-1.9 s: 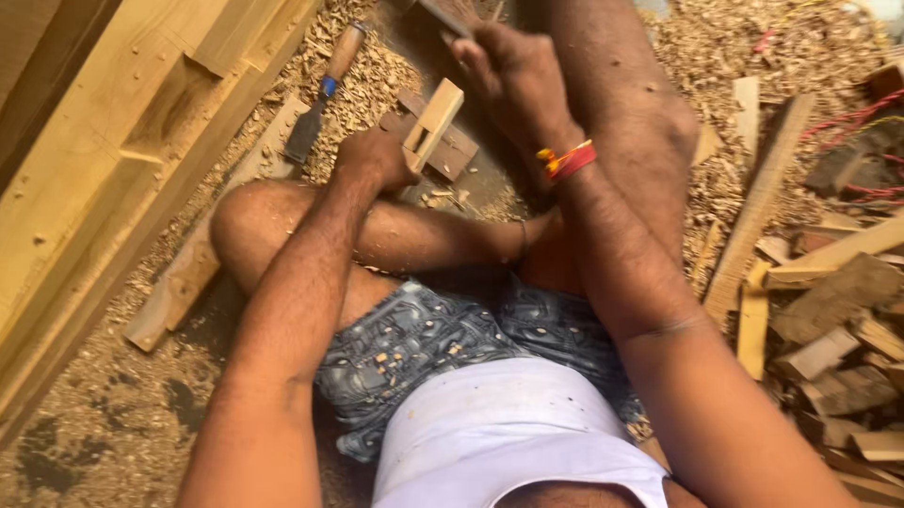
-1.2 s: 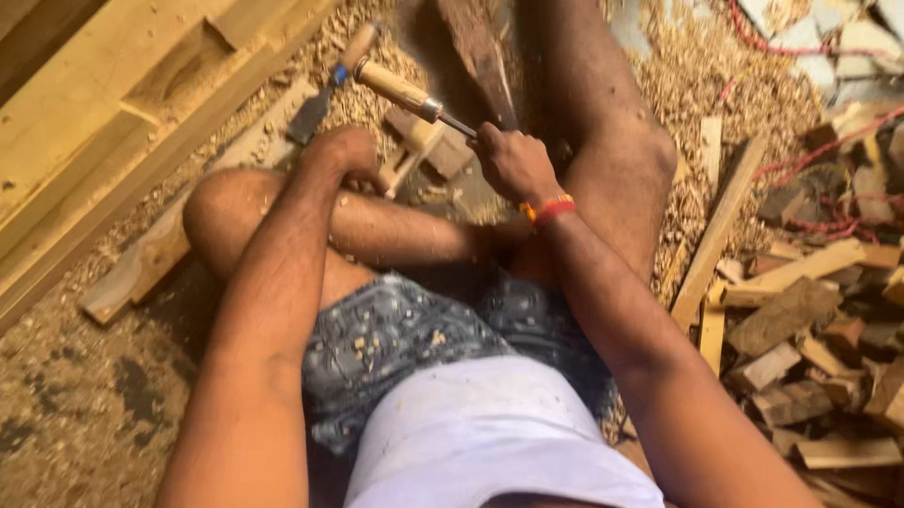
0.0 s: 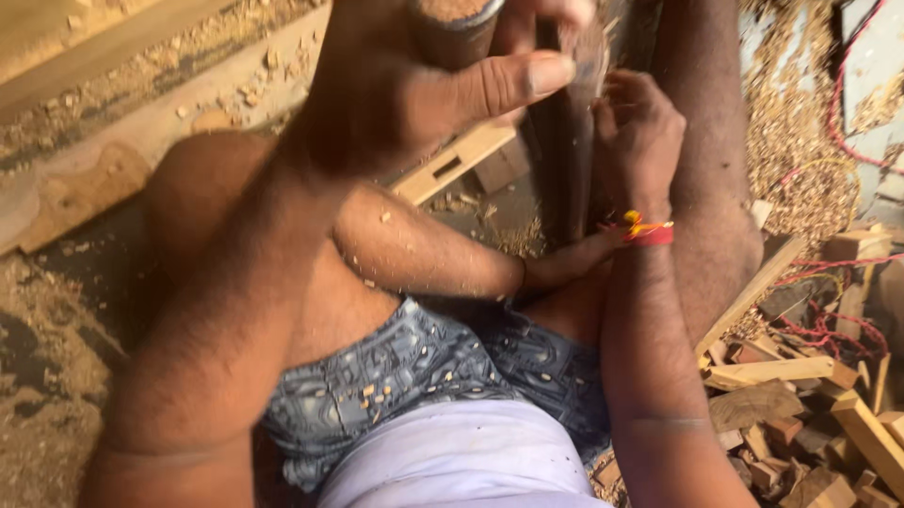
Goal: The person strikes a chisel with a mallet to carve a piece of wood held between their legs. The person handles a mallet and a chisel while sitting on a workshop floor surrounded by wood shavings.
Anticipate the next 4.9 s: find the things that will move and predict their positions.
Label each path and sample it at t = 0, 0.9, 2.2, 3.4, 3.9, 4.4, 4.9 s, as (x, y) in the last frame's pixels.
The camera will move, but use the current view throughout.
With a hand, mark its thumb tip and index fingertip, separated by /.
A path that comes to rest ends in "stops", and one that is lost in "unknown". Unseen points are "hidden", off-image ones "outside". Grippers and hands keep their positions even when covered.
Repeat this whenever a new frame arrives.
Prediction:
wide chisel with blue band and metal-ringed handle: (455, 23) (419, 93) (441, 132) (431, 108) (434, 110) hidden hidden
dark wooden club mallet: (572, 120) (569, 116) (568, 126) (559, 134) (578, 124) (461, 131) (592, 188)
left hand: (542, 65)/(511, 74) (502, 120)/(487, 107) (520, 124)/(502, 124) (512, 110)/(498, 113) (509, 119)/(496, 118) (492, 125)/(480, 124) (494, 146)/(483, 144)
right hand: (584, 96)/(597, 72) (591, 102)/(590, 83) (575, 118)/(580, 93) (557, 115)/(568, 97) (565, 134)/(593, 74) (592, 233)/(559, 99) (592, 243)/(560, 134)

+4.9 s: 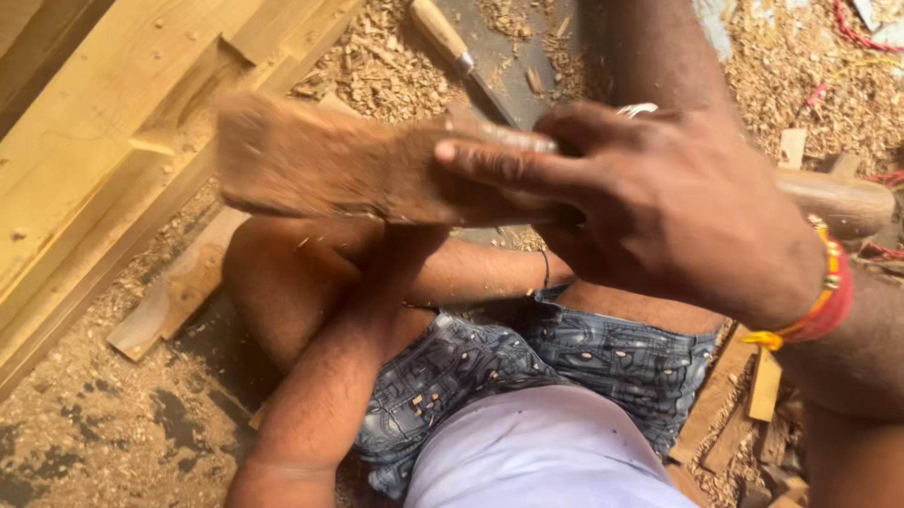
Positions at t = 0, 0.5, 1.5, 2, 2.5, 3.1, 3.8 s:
wide chisel with blue band and metal-ringed handle: hidden hidden (387, 174) (435, 160) (457, 138) hidden hidden
dark wooden club mallet: (466, 172) (422, 174) (529, 45) (531, 60) (531, 60) (531, 60) hidden
left hand: (470, 163)/(463, 164) (480, 163)/(474, 165) (450, 151)/(435, 140) (475, 149)/(464, 152) (503, 138)/(487, 131) (482, 189)/(478, 168) (505, 165)/(497, 149)
right hand: (529, 215)/(449, 142) (546, 270)/(501, 183) (534, 110)/(551, 20) (538, 87)/(531, 51) (511, 84)/(489, 39) (344, 186)/(360, 140) (346, 167)/(367, 142)

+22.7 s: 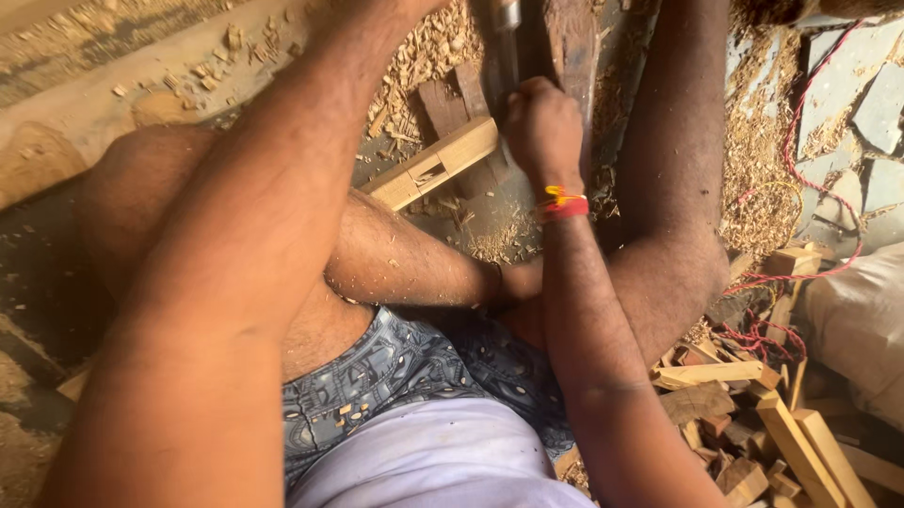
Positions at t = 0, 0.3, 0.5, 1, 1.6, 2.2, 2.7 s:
wide chisel with blue band and metal-ringed handle: hidden (404, 57) (407, 60) (459, 118) stops
narrow chisel with pale wooden handle: (507, 25) (545, 2) outside (565, 146) (597, 228) (558, 155) hidden
right hand: (519, 87)/(524, 85) (543, 72)/(537, 81) (530, 84)/(532, 83) (448, 171)/(454, 144) (511, 140)/(524, 119) (714, 232)/(856, 180) (391, 240)/(374, 100)

